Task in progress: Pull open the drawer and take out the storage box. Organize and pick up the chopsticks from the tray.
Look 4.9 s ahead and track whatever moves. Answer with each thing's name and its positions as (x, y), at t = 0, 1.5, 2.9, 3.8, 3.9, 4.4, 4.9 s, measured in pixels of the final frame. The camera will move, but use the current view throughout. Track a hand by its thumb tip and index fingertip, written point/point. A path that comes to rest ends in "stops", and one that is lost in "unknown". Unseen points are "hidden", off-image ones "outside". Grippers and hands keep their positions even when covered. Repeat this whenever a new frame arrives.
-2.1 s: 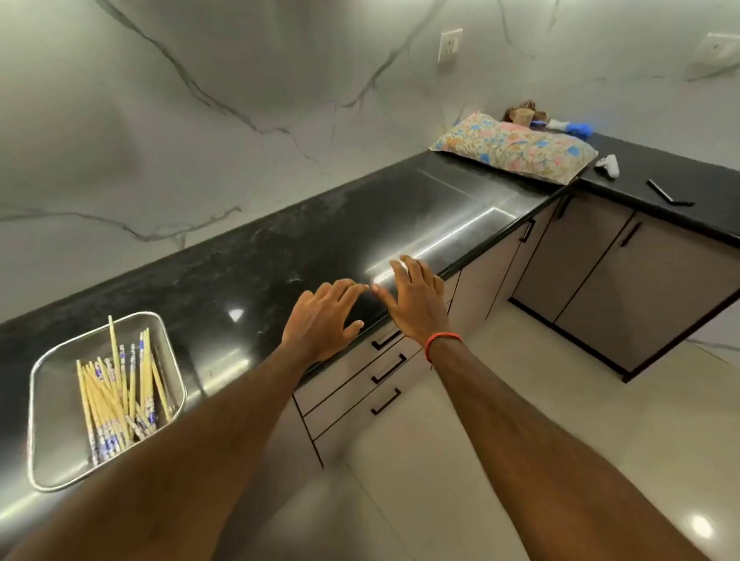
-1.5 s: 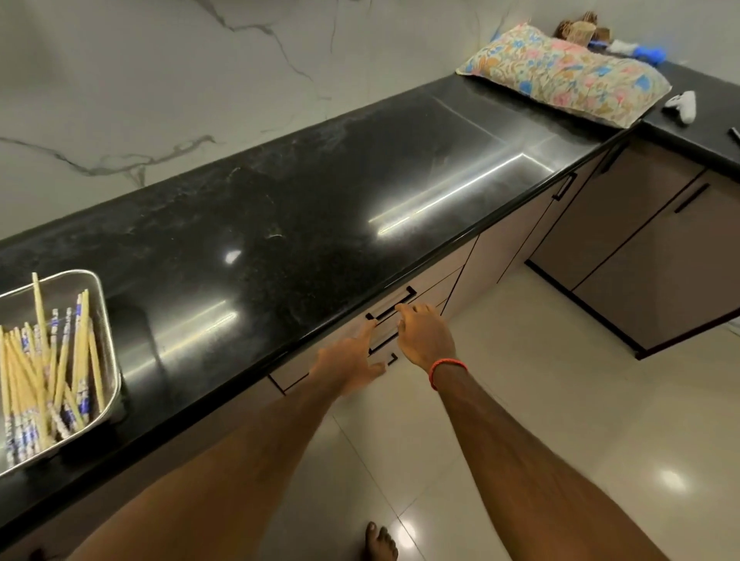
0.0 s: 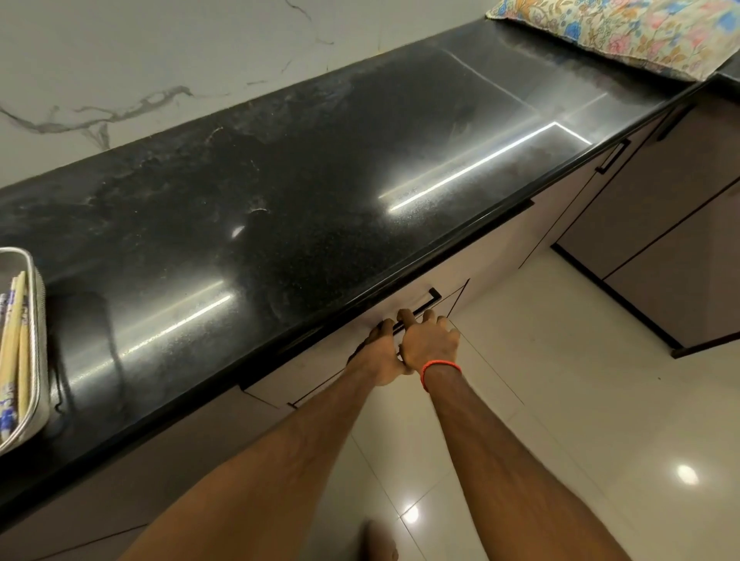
kitchen drawer with black handle: (395, 324) (445, 349) (435, 334) stops
left hand: (414, 370)/(389, 321) (345, 487)/(336, 482) outside outside outside outside outside
right hand: (407, 338)/(404, 312) (436, 438)/(458, 462) (17, 525)/(52, 485) outside outside outside outside

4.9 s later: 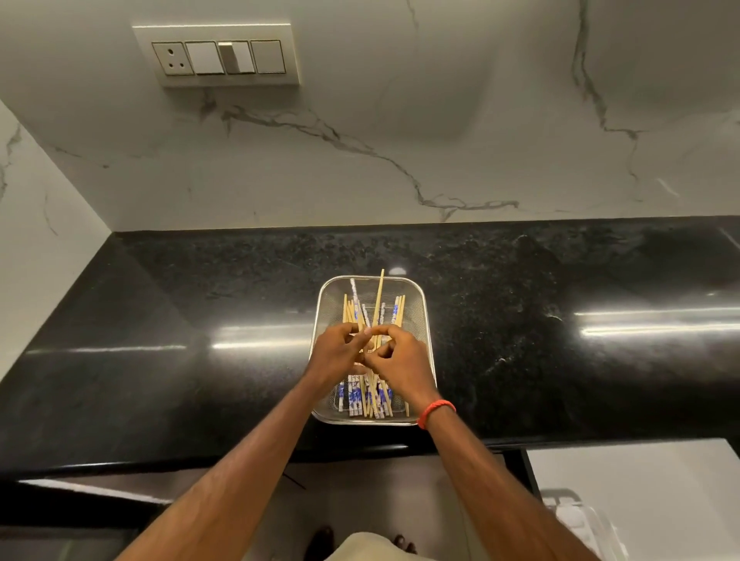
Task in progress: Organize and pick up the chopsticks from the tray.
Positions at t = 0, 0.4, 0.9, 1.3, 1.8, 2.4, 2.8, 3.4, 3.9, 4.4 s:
bunch of blue-patterned wooden chopsticks: (365, 341) (339, 347) (322, 355) (332, 339) (337, 349) (330, 341) (336, 338) (355, 344) (370, 356) (380, 372)
left hand: (369, 330)/(371, 336) (342, 330)/(348, 333) (327, 336)/(332, 339) (336, 319)/(348, 325) (344, 332)/(351, 337) (334, 323)/(343, 327) (346, 319)/(352, 325) (363, 333)/(376, 330) (380, 342)/(395, 347) (392, 364)/(403, 369)
right hand: (363, 354)/(368, 335) (371, 312)/(375, 318) (363, 300)/(363, 312) (350, 313)/(340, 303) (357, 353)/(335, 349) (372, 342)/(380, 352) (375, 335)/(380, 349) (365, 318)/(363, 323) (377, 334)/(377, 335) (398, 335)/(396, 336)

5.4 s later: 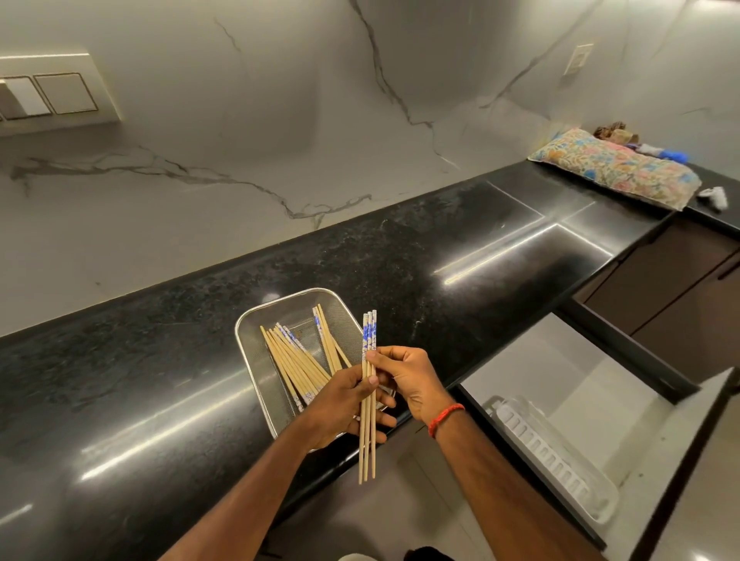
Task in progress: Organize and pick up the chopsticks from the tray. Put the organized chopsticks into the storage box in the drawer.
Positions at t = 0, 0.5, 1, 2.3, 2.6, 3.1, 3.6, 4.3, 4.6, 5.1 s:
bunch of blue-patterned wooden chopsticks: (369, 394) (389, 397) (444, 397) (565, 415) (556, 441) (543, 449) (537, 453) (536, 450) (536, 450) (550, 450)
left hand: (377, 375)/(389, 383) (399, 374)/(409, 380) (448, 385)/(452, 383) (536, 429)/(530, 431) (522, 432)/(526, 436) (516, 429)/(515, 434) (516, 432)/(514, 440) (507, 430)/(506, 439) (502, 427)/(499, 436) (495, 411)/(492, 418)
right hand: (367, 355)/(364, 358) (387, 354)/(382, 365) (432, 362)/(425, 365) (547, 414)/(544, 409) (541, 444)/(539, 440) (541, 459)/(546, 462) (539, 451)/(538, 454) (541, 451)/(539, 454) (544, 451)/(539, 454) (529, 420)/(529, 417)

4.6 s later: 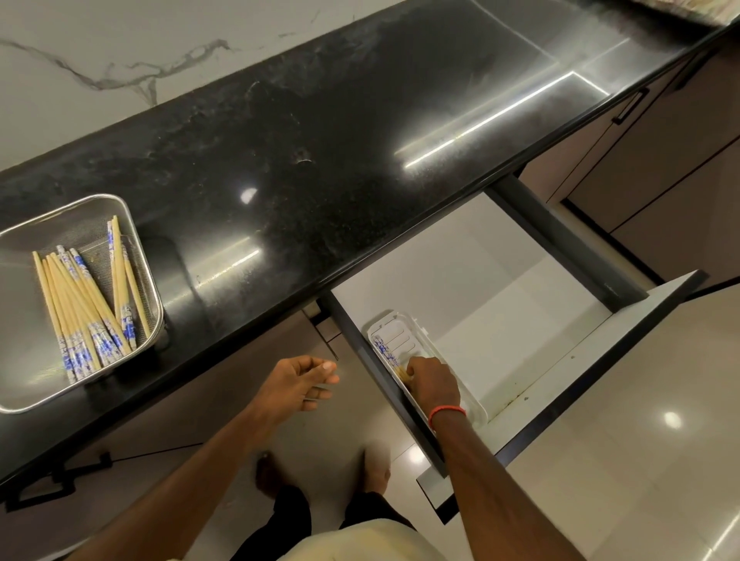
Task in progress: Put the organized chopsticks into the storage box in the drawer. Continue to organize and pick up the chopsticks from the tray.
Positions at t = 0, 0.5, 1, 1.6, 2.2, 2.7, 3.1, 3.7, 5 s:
left hand: (330, 362)/(334, 369) (308, 348)/(315, 353) (240, 310)/(253, 311) outside/(8, 307) outside outside outside outside outside
right hand: (418, 374)/(414, 376) (387, 347)/(395, 342) (302, 286)/(318, 281) (38, 307)/(73, 290) (50, 316)/(75, 306) (78, 297)/(76, 304) outside (54, 294)/(66, 273) outside

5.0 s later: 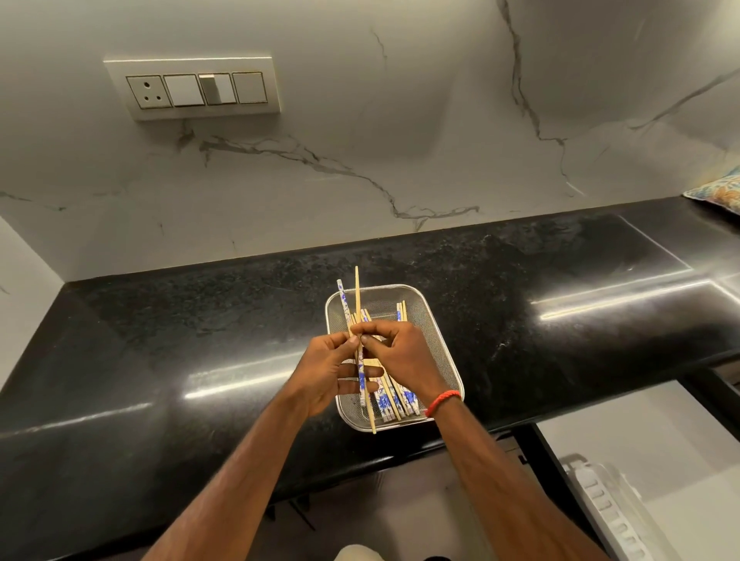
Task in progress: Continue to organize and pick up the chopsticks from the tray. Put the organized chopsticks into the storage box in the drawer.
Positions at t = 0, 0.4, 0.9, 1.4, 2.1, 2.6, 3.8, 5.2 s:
bunch of blue-patterned wooden chopsticks: (357, 353) (342, 349) (360, 347) (349, 356) (353, 342) (386, 331) (563, 392) (721, 534)
left hand: (359, 339)/(372, 344) (342, 335)/(355, 336) (357, 337)/(369, 338) (354, 351)/(359, 341) (362, 336)/(368, 328) (389, 333)/(391, 325) (534, 382)/(543, 373) (664, 541)/(652, 539)
right hand: (364, 335)/(354, 326) (375, 321)/(378, 310) (352, 326)/(362, 324) (386, 360)/(387, 341) (384, 317)/(374, 308) (393, 311)/(401, 304) (534, 362)/(532, 353) (656, 507)/(663, 513)

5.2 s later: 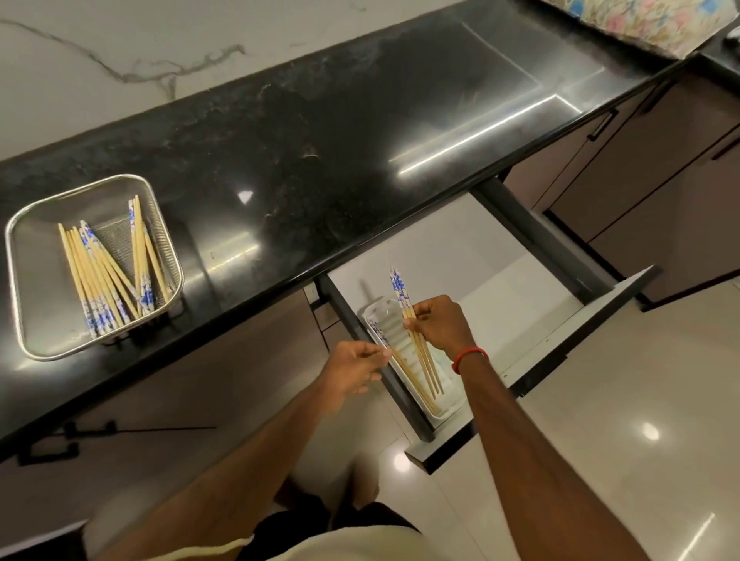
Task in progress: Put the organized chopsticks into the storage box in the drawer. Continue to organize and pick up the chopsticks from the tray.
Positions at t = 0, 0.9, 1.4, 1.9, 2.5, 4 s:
bunch of blue-patterned wooden chopsticks: (417, 333) (401, 351) (399, 352) (386, 356) (361, 363) hidden
left hand: (392, 351)/(389, 352) (365, 354)/(367, 361) (360, 363)/(362, 374) (343, 351)/(344, 361) (134, 302)/(151, 305) (9, 271)/(27, 268)
right hand: (403, 324)/(410, 326) (409, 340)/(408, 339) (404, 347)/(407, 345) (364, 323)/(368, 325) (147, 270)/(158, 265) (15, 310)/(17, 297)

